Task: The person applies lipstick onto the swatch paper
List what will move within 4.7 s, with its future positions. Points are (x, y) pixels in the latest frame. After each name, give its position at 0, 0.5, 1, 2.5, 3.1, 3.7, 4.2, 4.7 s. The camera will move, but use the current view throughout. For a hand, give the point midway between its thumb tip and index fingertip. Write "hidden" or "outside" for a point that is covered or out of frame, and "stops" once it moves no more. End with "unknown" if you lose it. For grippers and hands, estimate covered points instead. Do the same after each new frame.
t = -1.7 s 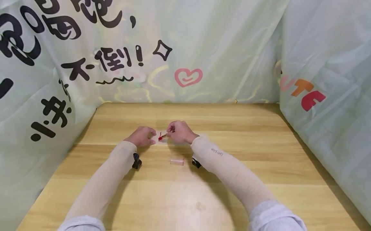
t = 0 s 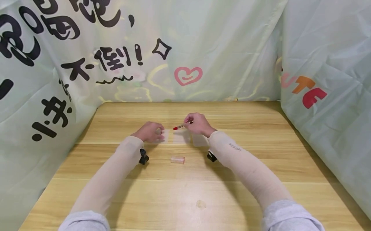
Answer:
red lipstick in metallic tube: (183, 125) (187, 125) (190, 128) (190, 128) (190, 129) stops
left hand: (167, 135) (174, 135) (179, 136) stops
right hand: (187, 125) (192, 124) (195, 126) (195, 128) stops

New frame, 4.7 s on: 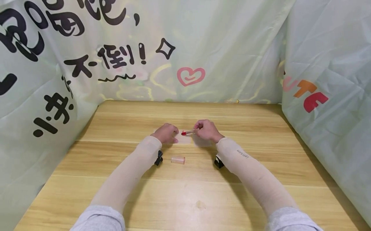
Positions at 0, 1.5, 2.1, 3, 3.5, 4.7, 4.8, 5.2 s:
red lipstick in metallic tube: (191, 132) (190, 136) (190, 137) (192, 136) (197, 133) (208, 131) stops
left hand: (181, 138) (181, 138) (181, 138) (181, 138) (185, 138) (200, 140) stops
right hand: (197, 131) (197, 134) (197, 136) (199, 133) (203, 130) (215, 128) stops

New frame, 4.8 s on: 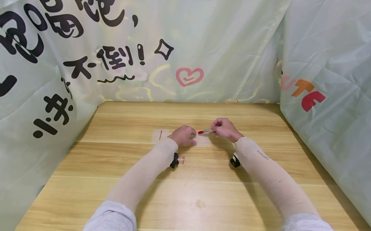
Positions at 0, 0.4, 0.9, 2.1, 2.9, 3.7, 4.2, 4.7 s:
red lipstick in metallic tube: (207, 131) (208, 130) (208, 131) (209, 133) (209, 135) (209, 137) stops
right hand: (214, 128) (215, 128) (214, 129) (216, 130) (216, 132) (216, 134) stops

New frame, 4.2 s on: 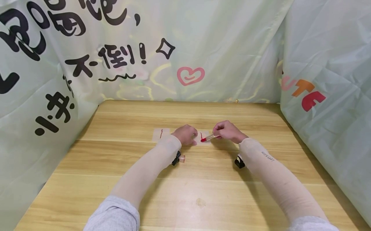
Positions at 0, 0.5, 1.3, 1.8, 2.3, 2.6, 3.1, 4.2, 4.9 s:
red lipstick in metallic tube: (210, 137) (210, 138) (211, 137) (211, 135) (210, 132) (208, 130) (204, 130) (195, 132) (193, 131)
left hand: (200, 140) (200, 140) (200, 141) (201, 141) (197, 134) (197, 132) (201, 135) (198, 129) (196, 128)
right hand: (217, 134) (217, 135) (217, 134) (218, 132) (219, 130) (218, 129) (212, 129) (202, 132) (202, 133)

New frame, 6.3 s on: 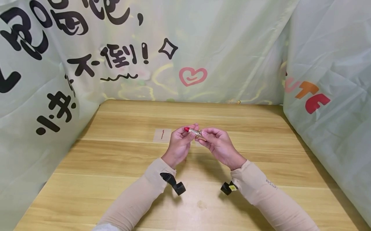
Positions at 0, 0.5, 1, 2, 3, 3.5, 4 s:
red lipstick in metallic tube: (197, 133) (197, 133) (199, 133) (206, 133) (212, 141) stops
left hand: (197, 130) (195, 133) (195, 133) (194, 130) (192, 157) (186, 161) (185, 163)
right hand: (205, 133) (204, 135) (203, 136) (209, 134) (217, 142) stops

